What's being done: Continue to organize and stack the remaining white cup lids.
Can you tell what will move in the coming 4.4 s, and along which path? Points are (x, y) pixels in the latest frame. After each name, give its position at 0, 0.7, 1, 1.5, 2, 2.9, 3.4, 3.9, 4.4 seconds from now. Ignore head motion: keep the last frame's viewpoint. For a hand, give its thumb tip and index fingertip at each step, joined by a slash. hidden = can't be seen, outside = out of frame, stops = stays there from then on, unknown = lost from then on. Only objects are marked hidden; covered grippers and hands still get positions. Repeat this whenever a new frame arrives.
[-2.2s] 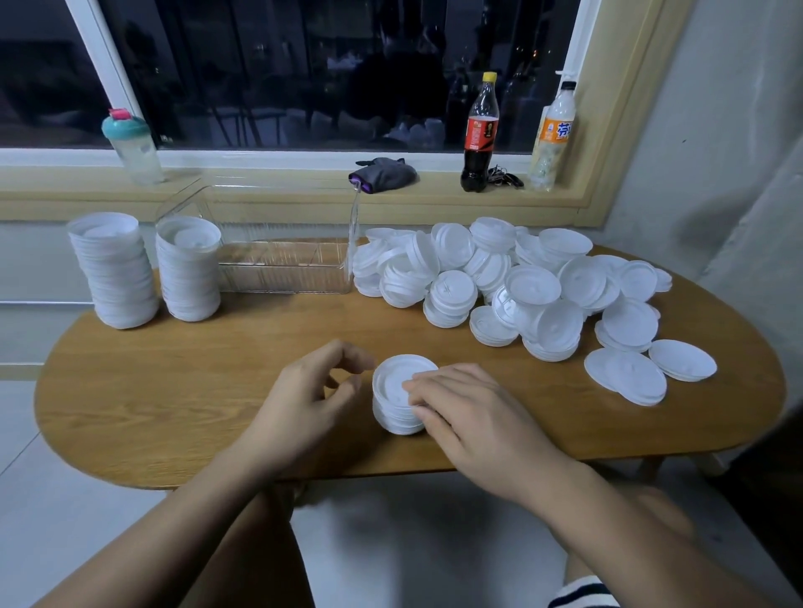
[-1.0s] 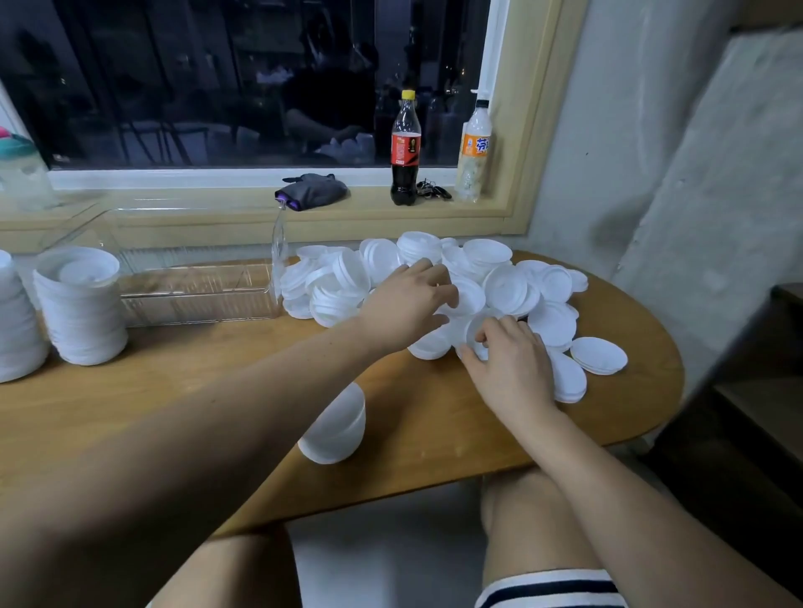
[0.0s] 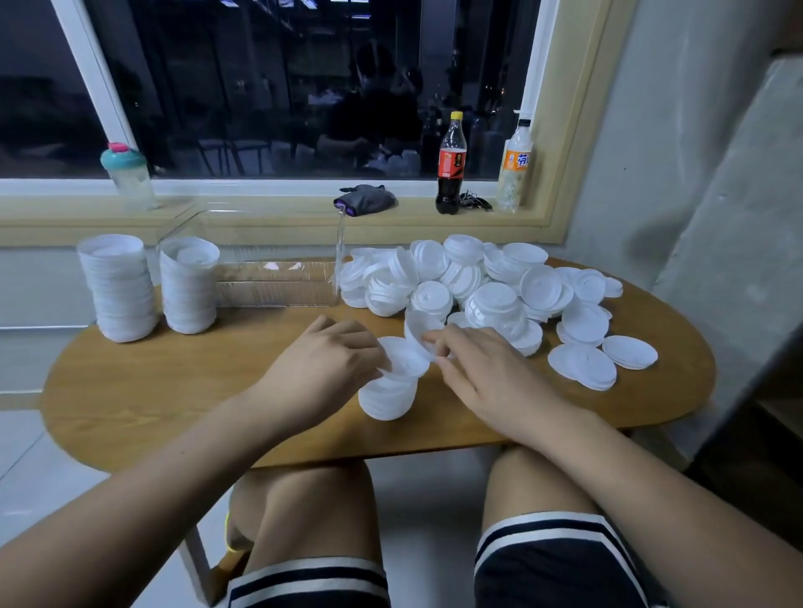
white cup lid: (424, 331) (379, 365) (383, 369) (380, 373) (377, 380) (371, 391) (371, 391) (371, 391) hidden
white cup lid: hidden hidden hidden (469, 329) (469, 329) (469, 329) (466, 343) (526, 371) (419, 381)
white cup lid: (567, 360) (567, 360) (567, 360) (567, 360) (567, 360) (577, 369) (595, 373) (588, 366) (498, 380)
white cup lid: hidden (521, 336) (521, 336) (521, 336) (521, 336) (537, 349) (569, 396) (609, 516) (609, 516)
left hand: (378, 374)/(383, 367) (374, 400)/(356, 341) (396, 397)/(381, 346) (395, 408)/(381, 354) (452, 352)/(443, 316) (518, 366)/(521, 355) (533, 401)/(529, 394) (519, 382)/(513, 379) (399, 420)/(404, 411)
right hand: (441, 359)/(447, 362) (400, 383)/(405, 382) (421, 393)/(405, 389) (417, 406)/(395, 390) (501, 369)/(488, 355) (584, 388)/(607, 370) (594, 373)/(608, 363) (616, 358)/(587, 360) (508, 358)/(545, 394)

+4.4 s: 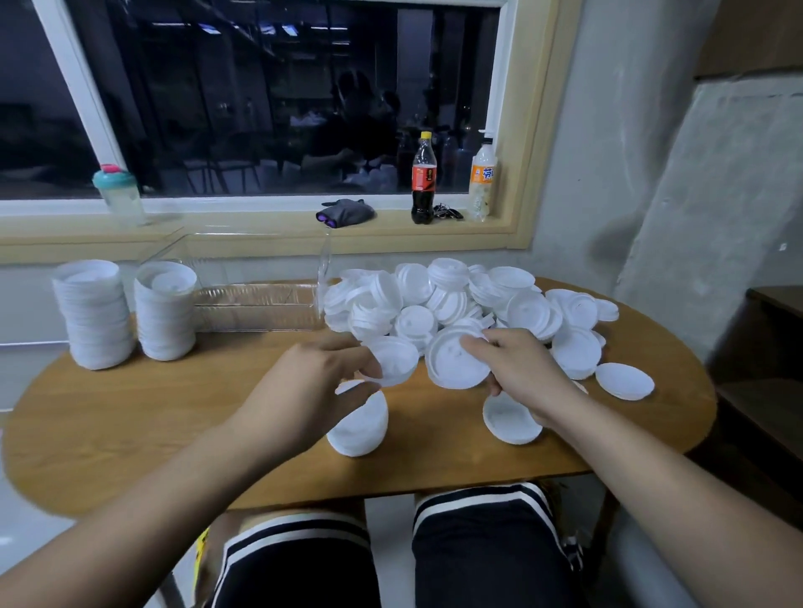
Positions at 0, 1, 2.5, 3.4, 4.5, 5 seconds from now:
white cup lid: (457, 357) (351, 442) hidden hidden hidden hidden
white cup lid: (512, 417) (512, 417) (558, 503) (460, 454) (357, 459) (368, 443)
white cup lid: hidden (470, 403) (481, 427) (359, 438) hidden hidden
left hand: (371, 391)/(375, 382) (369, 489)/(339, 416) (481, 413)/(485, 383) (345, 411)/(339, 413) (334, 439)/(357, 410) (396, 475)/(372, 395)
right hand: (464, 338)/(495, 365) (366, 407)/(382, 422) (542, 533)/(546, 524) (488, 468)/(483, 474) (396, 470)/(383, 468) (405, 435)/(393, 414)

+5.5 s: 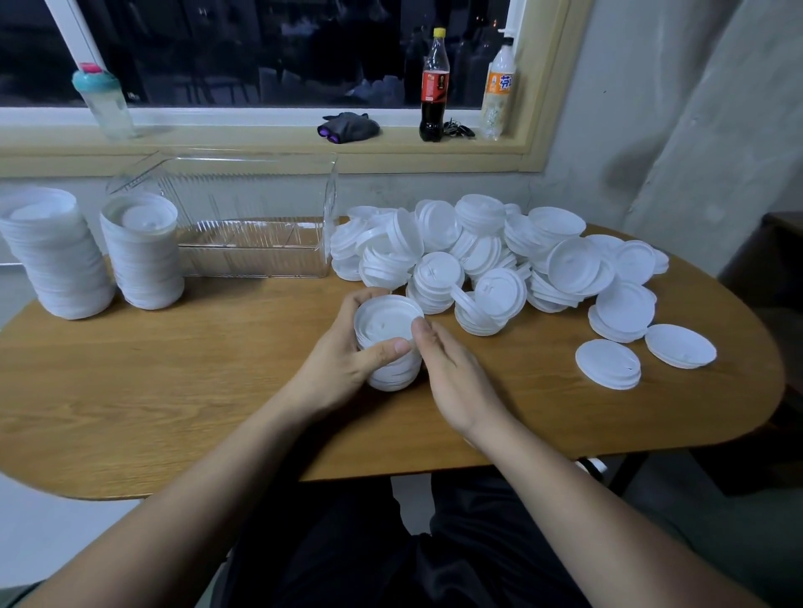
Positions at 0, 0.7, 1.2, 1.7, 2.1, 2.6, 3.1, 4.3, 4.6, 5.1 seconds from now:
white cup lid: (469, 305) (474, 302) (488, 319) (535, 331) (535, 332) (490, 291) (392, 296) (377, 308) stops
white cup lid: (499, 292) (499, 292) (499, 292) (507, 293) (500, 290) (418, 273) (380, 330) hidden hidden hidden
left hand: (409, 343)/(384, 300) (385, 306)/(375, 265) (466, 273)/(474, 252) (493, 297)/(532, 276) (499, 288)/(511, 276) (401, 289)/(406, 283) (365, 337)/(371, 334) (444, 298)/(436, 249) (514, 311)/(519, 271) (471, 332)/(490, 321)
right hand: (421, 318)/(399, 331) (465, 308)/(476, 298) (500, 333)/(499, 341) (540, 348)/(541, 352) (544, 347)/(541, 352) (505, 306)/(496, 292) (409, 322)/(398, 321) (492, 344)/(473, 321) (563, 356)/(552, 336) (594, 379)/(609, 351)

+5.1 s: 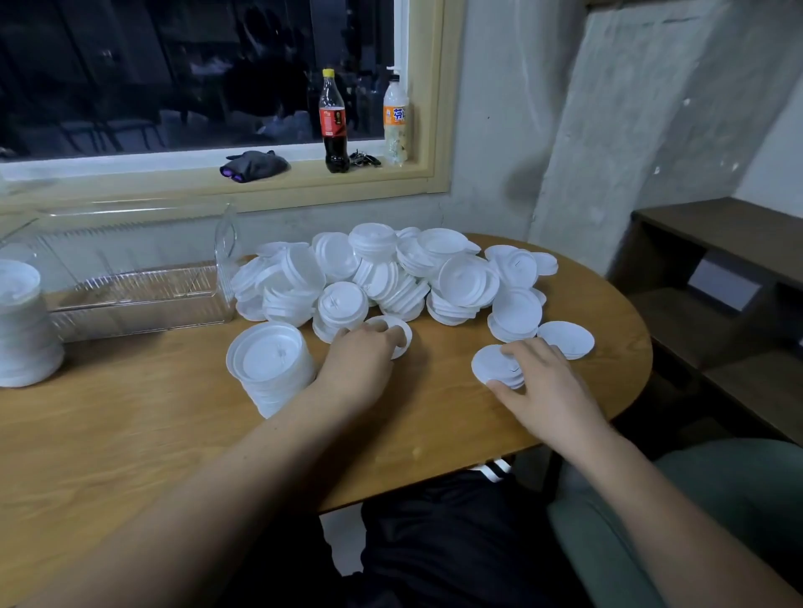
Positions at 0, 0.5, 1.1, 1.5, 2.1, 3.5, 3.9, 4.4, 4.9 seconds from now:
white cup lid: (389, 336) (406, 371) (408, 384) (410, 384) (343, 310) hidden hidden hidden hidden
white cup lid: (497, 366) (483, 353) (501, 352) (491, 357) (409, 314) (260, 345) (227, 350) stops
left hand: (377, 356)/(395, 343) (398, 398)/(411, 388) (431, 408)/(422, 349) (432, 411)/(411, 341) (365, 351)/(344, 243) (294, 381)/(272, 306) (270, 387)/(249, 293) (367, 294)/(362, 259) (446, 313)/(447, 285)
right hand: (492, 383)/(503, 355) (489, 355)/(500, 343) (510, 353)/(510, 339) (492, 376)/(488, 377) (425, 326)/(415, 324) (302, 365)/(270, 354) (345, 349)/(319, 333) (455, 313)/(444, 306) (504, 311)/(495, 302)

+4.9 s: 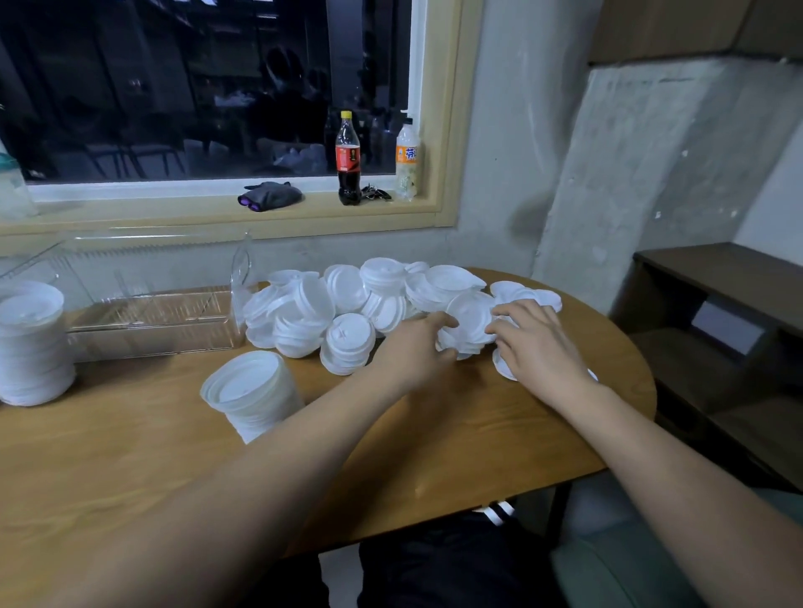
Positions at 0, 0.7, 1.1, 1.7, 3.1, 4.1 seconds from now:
white cup lid: (457, 340) (413, 362) (392, 420) (356, 375) hidden hidden
white cup lid: (502, 323) (464, 354) (441, 357) (405, 322) (254, 369) (272, 366)
left hand: (451, 349)/(454, 321) (408, 372)/(396, 373) (404, 457)/(374, 421) (374, 410)/(346, 333) (286, 402)/(256, 322) (238, 339)/(273, 341)
right hand: (509, 348)/(499, 340) (478, 370)/(480, 377) (458, 376)/(458, 381) (422, 340)/(424, 343) (290, 382)/(280, 393) (300, 347)/(270, 356)

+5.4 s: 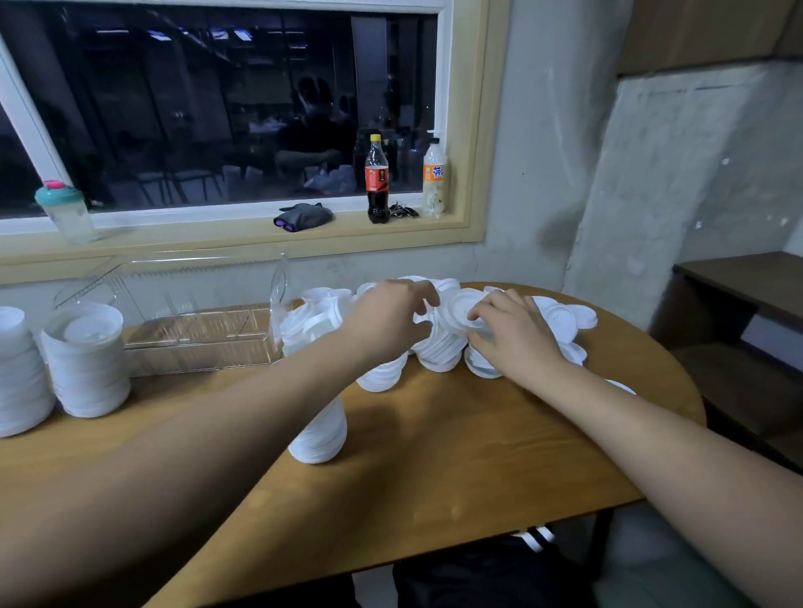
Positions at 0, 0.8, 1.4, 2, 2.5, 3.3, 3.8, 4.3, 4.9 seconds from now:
white cup lid: (429, 313) (464, 309) (320, 303) (294, 375) hidden hidden hidden hidden hidden
white cup lid: (469, 308) (506, 281) (413, 287) (318, 343) (300, 376) stops
white cup lid: hidden hidden hidden hidden (328, 312) (345, 309) (345, 310) (347, 311) (354, 291)
left hand: (423, 321)/(432, 302) (444, 304)/(445, 303) (302, 330)/(306, 324) (278, 400)/(283, 394) (288, 410)/(268, 369) (302, 324)/(314, 310) (330, 330)/(331, 306) (348, 345)/(338, 289) (341, 345)/(338, 297)
right hand: (475, 336)/(477, 325) (516, 296)/(515, 294) (430, 302)/(425, 303) (330, 363)/(327, 363) (320, 394)/(303, 393) (347, 323)/(351, 322) (358, 320)/(358, 327) (359, 313)/(359, 320) (369, 295)/(369, 303)

